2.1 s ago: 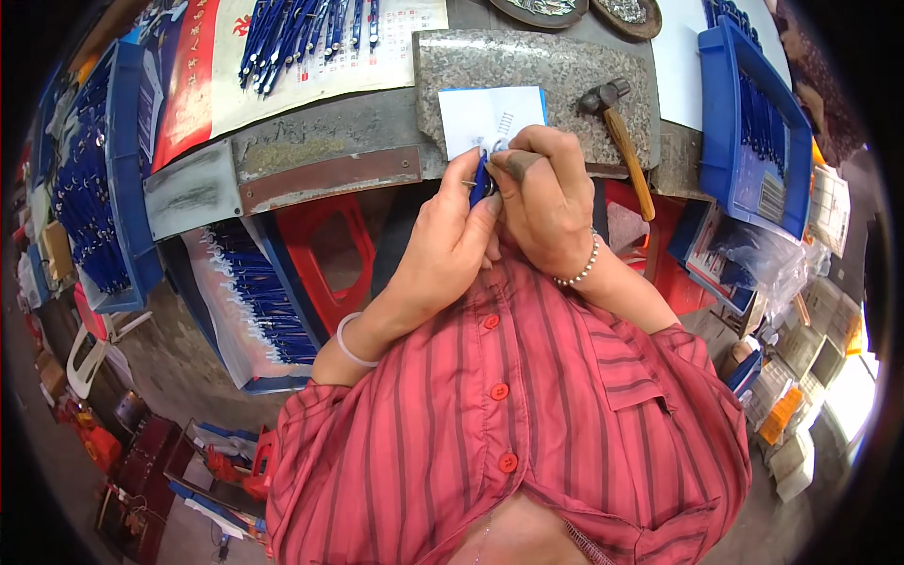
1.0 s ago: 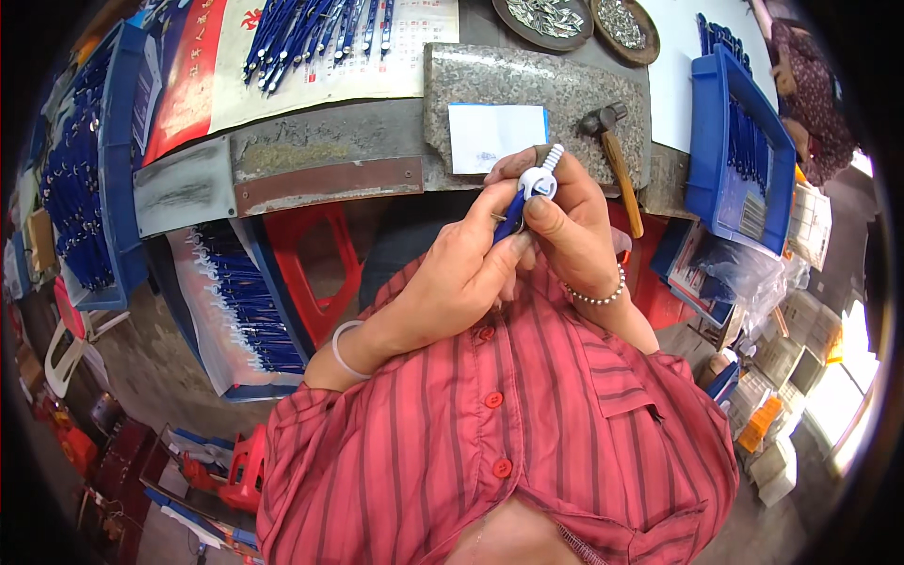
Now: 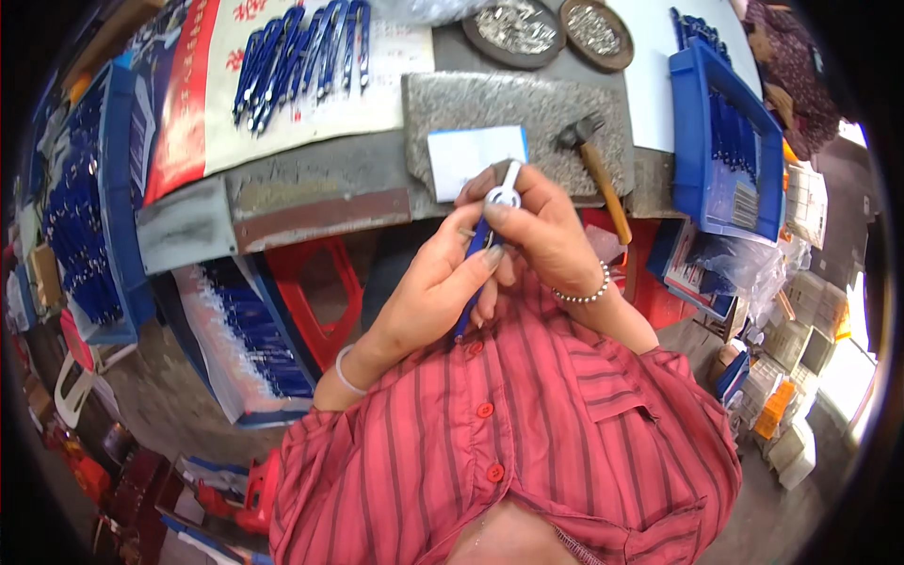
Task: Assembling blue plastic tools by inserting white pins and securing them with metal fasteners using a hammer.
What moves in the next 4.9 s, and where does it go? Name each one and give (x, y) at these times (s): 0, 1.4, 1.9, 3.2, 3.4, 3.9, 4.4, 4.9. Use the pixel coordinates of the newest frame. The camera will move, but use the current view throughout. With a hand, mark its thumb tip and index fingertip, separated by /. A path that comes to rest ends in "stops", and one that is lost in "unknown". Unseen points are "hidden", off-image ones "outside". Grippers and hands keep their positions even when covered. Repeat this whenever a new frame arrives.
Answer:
blue compass with white head: (484, 234) (456, 234) (462, 232) (474, 238) (472, 237) (468, 229) (495, 252) (626, 242)
left hand: (493, 250)/(502, 216) (465, 247)/(469, 204) (468, 250)/(469, 207) (480, 248)/(484, 207) (479, 247)/(482, 206) (478, 245)/(472, 205) (501, 265)/(516, 218) (616, 279)/(642, 222)
right hand: (492, 210)/(476, 193) (529, 11)/(532, 13) (551, 117)/(540, 113) (512, 209)/(510, 201) (508, 212)/(506, 202) (493, 217)/(494, 207) (525, 207)/(485, 202) (433, 294)/(421, 296)

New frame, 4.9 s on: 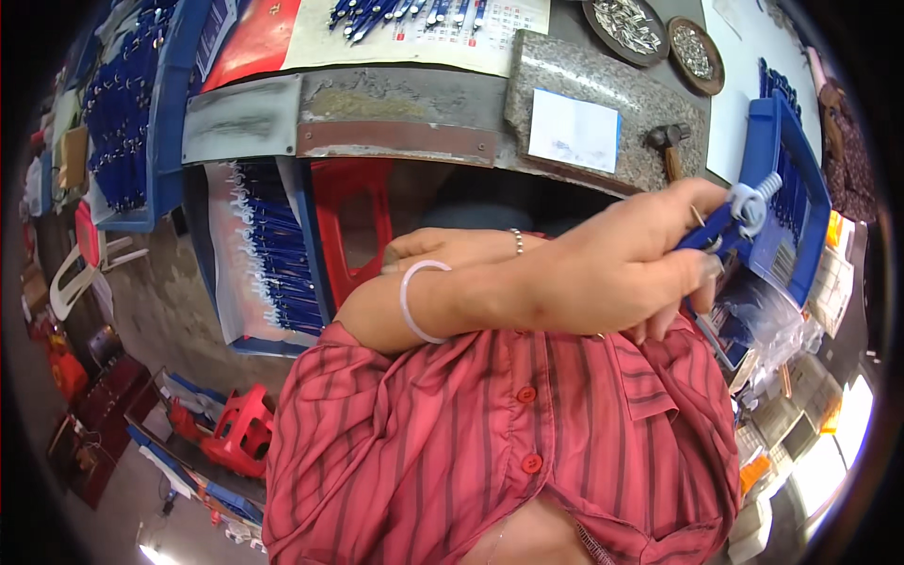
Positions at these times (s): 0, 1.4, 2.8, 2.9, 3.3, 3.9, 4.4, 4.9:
blue compass with white head: (713, 233) (572, 198) (541, 181) (542, 181) (545, 178) (541, 180) (543, 182) (532, 184)
hammer with wooden handle: (671, 158) (671, 158) (609, 200) (617, 201) (656, 207) (607, 189) (653, 212) (579, 190)
left hand: (702, 263)/(726, 220) (580, 217)/(590, 188) (551, 182)/(563, 183) (551, 182)/(563, 183) (552, 180)/(564, 181) (550, 183)/(563, 186) stops
right hand: (490, 249)/(474, 250) (588, 166)/(578, 145) (618, 237)/(614, 181) (620, 237)/(618, 180) (631, 239)/(646, 176) (608, 227)/(615, 167) (605, 238)/(622, 171) (589, 220)/(587, 167)

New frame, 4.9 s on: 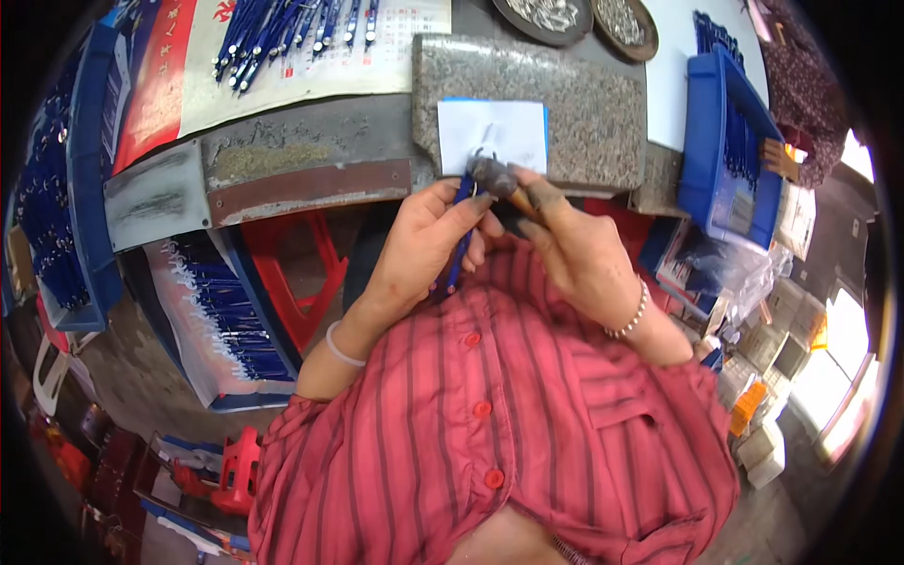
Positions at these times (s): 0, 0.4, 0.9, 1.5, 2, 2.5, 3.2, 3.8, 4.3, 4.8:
blue compass with white head: (465, 198) (466, 195) (472, 191) (518, 192) (548, 165) (541, 162) (532, 179) (525, 190) (519, 197) (503, 188)
hammer with wooden handle: (517, 196) (514, 193) (551, 201) (631, 148) stops
left hand: (480, 198)/(495, 197) (482, 195)/(497, 193) (482, 194)/(499, 191) (527, 196)/(540, 180) (543, 206)/(545, 185) (534, 188)/(545, 174) (525, 175)/(539, 199) (506, 183)/(528, 202) (503, 200)/(529, 191) (513, 196)/(513, 187)
right hand: (532, 227)/(522, 171) (528, 223)/(523, 158) (556, 226)/(555, 172) (568, 254)/(557, 241) (552, 230)/(534, 219) (554, 216)/(531, 205) (551, 243)/(513, 242) (547, 250)/(504, 254) (531, 261)/(511, 254) (504, 261)/(496, 243)

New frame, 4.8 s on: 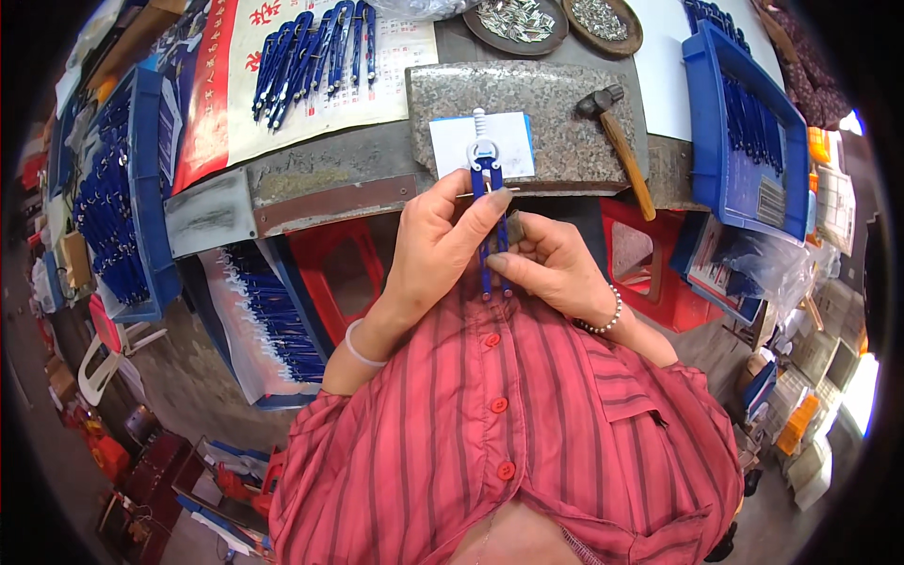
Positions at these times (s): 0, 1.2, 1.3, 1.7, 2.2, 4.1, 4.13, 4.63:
blue compass with white head: (487, 195) (401, 236) (396, 236) (388, 242) (386, 246) hidden hidden hidden
left hand: (494, 200)/(498, 193) (420, 228)/(417, 225) (402, 234)/(403, 222) (391, 245)/(398, 239) (376, 278)/(388, 250) (237, 248)/(227, 247) (238, 248)/(228, 246) (231, 259)/(211, 260)
right hand: (495, 260)/(489, 245) (424, 293)/(421, 278) (417, 290)/(417, 275) (409, 294)/(412, 284) (405, 287)/(401, 275) (402, 295)/(402, 278) (403, 295)/(401, 278) (418, 293)/(413, 274)

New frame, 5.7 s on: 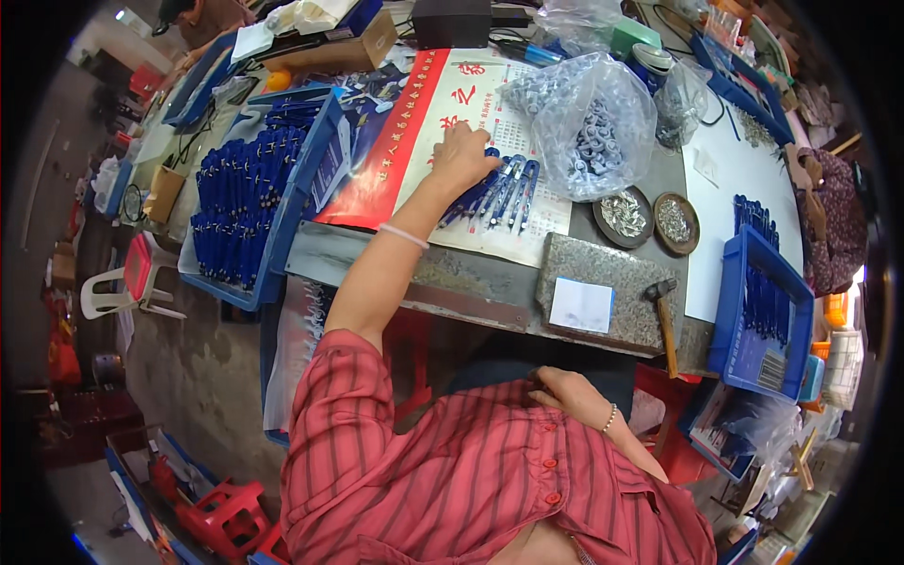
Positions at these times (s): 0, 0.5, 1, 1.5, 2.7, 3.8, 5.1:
blue compass body: hidden hidden hidden hidden (575, 290) (497, 348) (499, 350)
left hand: (497, 162)/(483, 140) (507, 162)/(496, 149) (472, 206)/(457, 190) (470, 195)/(457, 191) (552, 319)/(565, 292) (508, 339)/(520, 318) (515, 352)/(524, 322)
right hand: (534, 396)/(537, 382) (537, 396)/(549, 384) (526, 398)/(532, 381) (527, 399)/(533, 382) (571, 331)/(571, 299) (588, 162)/(588, 155) (580, 165)/(584, 153)

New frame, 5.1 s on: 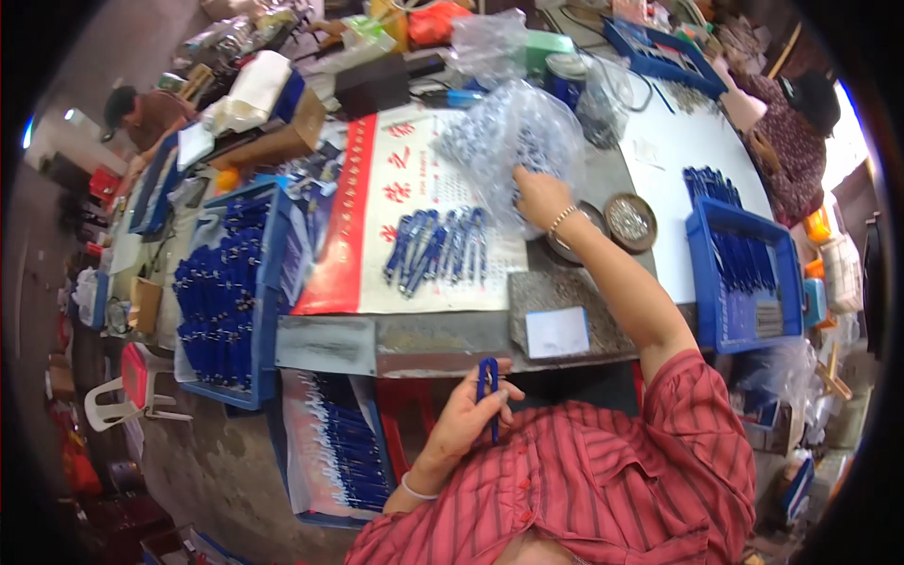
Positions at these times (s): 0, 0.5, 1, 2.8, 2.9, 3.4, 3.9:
blue compass body: (489, 394) (488, 389) (520, 378) (499, 387) (502, 386) (515, 381) (547, 400)
white plastic compass head: hidden hidden (544, 369) (519, 374) (523, 373) (536, 370) (568, 394)
left hand: (504, 392)/(506, 362) (503, 387)/(504, 357) (539, 377)/(541, 350) (517, 384)/(515, 360) unknown
right hand: (523, 194)/(524, 181) (541, 187)/(546, 184) (556, 365)/(556, 366) (520, 194)/(517, 190) (539, 193)/(541, 187) (714, 434)/(721, 433) (633, 414)/(631, 395)

